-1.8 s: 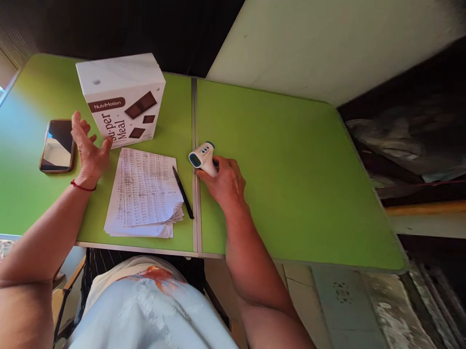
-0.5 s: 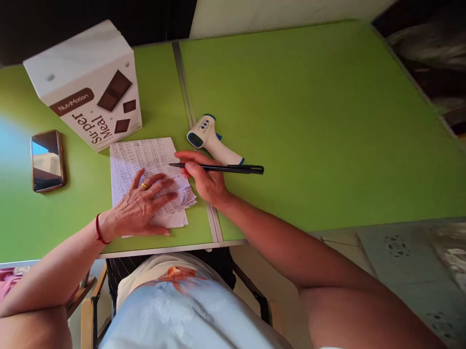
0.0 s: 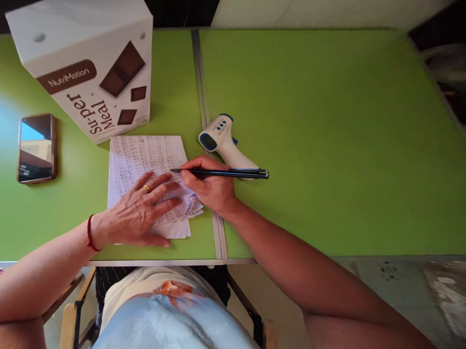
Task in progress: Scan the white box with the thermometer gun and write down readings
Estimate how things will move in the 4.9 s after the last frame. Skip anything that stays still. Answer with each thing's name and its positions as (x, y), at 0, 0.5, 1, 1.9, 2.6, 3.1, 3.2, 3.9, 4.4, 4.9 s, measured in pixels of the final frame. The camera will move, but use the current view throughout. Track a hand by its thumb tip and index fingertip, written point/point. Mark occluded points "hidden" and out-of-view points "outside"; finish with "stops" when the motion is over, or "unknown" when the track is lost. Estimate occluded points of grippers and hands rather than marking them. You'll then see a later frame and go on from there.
white Super Meal box: (89, 66) (89, 66) (89, 66) (89, 66) (89, 66) (89, 66) (89, 66) (92, 68) (49, 37) (140, 101)
white and blue thermometer gun: (225, 143) (225, 143) (225, 143) (225, 143) (225, 143) (225, 143) (225, 143) (225, 143) (221, 142) (203, 175)
black pen: (221, 173) (222, 177) (225, 175) (227, 173) (230, 173) (225, 183) (205, 181) (198, 185) (196, 182) hidden
left hand: (171, 247)/(181, 202) (171, 247)/(182, 203) (171, 247)/(183, 203) (171, 247)/(182, 204) (172, 246)/(183, 204) (171, 248)/(183, 205) (172, 252)/(181, 207) (107, 137)/(75, 104) (84, 125)/(61, 100) (130, 146)/(123, 132)
right hand: (181, 172)/(179, 174) (180, 173)/(182, 177) (181, 172)/(183, 176) (185, 168)/(186, 173) (189, 168)/(189, 173) (192, 166)/(184, 164) (196, 166)/(181, 162) (208, 168)/(180, 164) (207, 153)/(217, 148) (181, 196)/(173, 179)

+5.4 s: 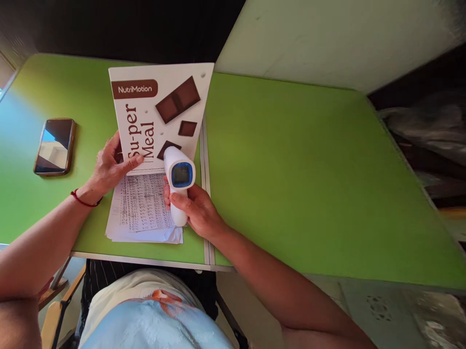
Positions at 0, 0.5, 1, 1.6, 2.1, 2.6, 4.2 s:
white Super Meal box: (159, 117) (160, 118) (165, 117) (163, 117) (162, 118) (162, 118) (127, 97)
white and blue thermometer gun: (179, 181) (179, 181) (175, 181) (176, 181) (175, 181) (176, 182) (224, 158)
left hand: (148, 162)/(139, 143) (149, 170)/(140, 143) (151, 167)/(142, 138) (150, 166)/(142, 137) (150, 166)/(141, 136) (149, 168)/(140, 138) (120, 138)/(87, 109)
right hand: (167, 195)/(164, 190) (169, 193)/(165, 194) (166, 196)/(162, 199) (167, 195)/(163, 197) (167, 194)/(163, 197) (166, 195)/(161, 199) (201, 172)/(212, 170)

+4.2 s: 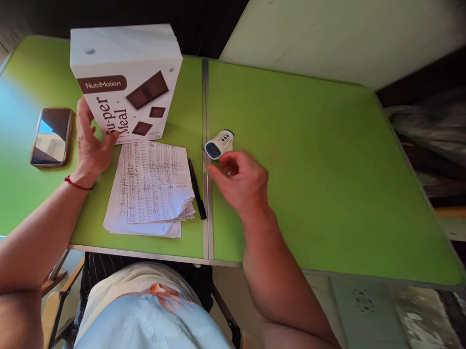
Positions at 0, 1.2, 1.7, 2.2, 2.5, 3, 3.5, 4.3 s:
white Super Meal box: (127, 85) (130, 95) stops
black pen: (197, 189) (225, 182) (223, 183) (238, 182) (229, 181) (228, 181) (230, 181) (233, 180)
left hand: (120, 130)/(85, 98) (169, 204)/(173, 178) (168, 202)/(172, 178) (165, 200)/(169, 178) stops
right hand: (202, 167)/(213, 165) (187, 177)/(188, 178) (184, 178)/(185, 182) (194, 174)/(193, 178) (188, 174)/(190, 179) (188, 177)/(189, 179) (188, 175)/(191, 179) (191, 174)/(193, 178)

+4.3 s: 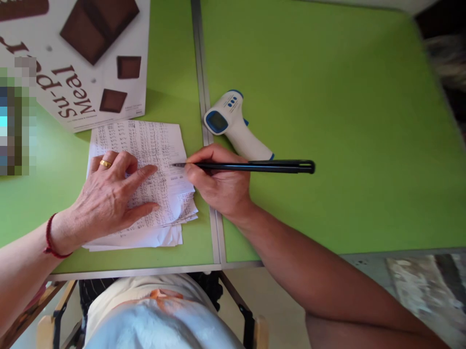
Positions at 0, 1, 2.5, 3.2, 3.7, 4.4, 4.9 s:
white Super Meal box: (76, 53) (76, 53) (76, 53) (76, 53) (76, 53) (68, 28) (132, 65)
white and blue thermometer gun: (235, 125) (235, 125) (235, 125) (235, 125) (235, 125) (248, 91) (181, 185)
black pen: (244, 166) (250, 162) (233, 163) (229, 161) (222, 166) (187, 169) (187, 169)
left hand: (155, 200)/(153, 169) (155, 199)/(153, 170) (152, 197)/(153, 170) (152, 198)/(153, 171) (155, 200)/(154, 172) (83, 113)/(37, 68) (112, 145)/(106, 117)
right hand: (185, 164)/(188, 169) (189, 162)/(189, 168) (181, 158)/(180, 159) (180, 156)/(178, 152) (196, 151)/(186, 144) (217, 127)/(230, 116) (155, 204)/(160, 195)

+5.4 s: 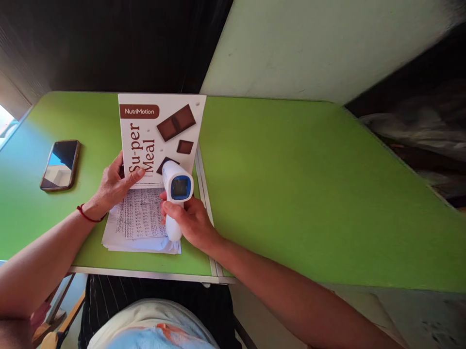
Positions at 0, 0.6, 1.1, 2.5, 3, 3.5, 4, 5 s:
white Super Meal box: (159, 139) (160, 139) (161, 139) (133, 126) (132, 133) (137, 127) (138, 120) (138, 120)
white and blue thermometer gun: (176, 194) (179, 195) (177, 196) (217, 166) stops
black pen: (191, 195) (191, 195) (191, 195) (191, 195) (193, 202) (205, 182) (225, 188) (209, 203)
left hand: (147, 169)/(142, 161) (149, 171)/(144, 160) (148, 172)/(142, 161) (126, 157)/(118, 147) (122, 166)/(113, 154) (121, 164)/(109, 154) (172, 221)/(172, 202) (172, 270)/(178, 216)
right hand: (159, 202)/(163, 205) (161, 202)/(168, 210) (161, 203)/(168, 212) (213, 178)/(219, 173) (187, 195)/(187, 190) (199, 187)/(198, 167) (203, 173)/(192, 168) (173, 195)/(175, 200)

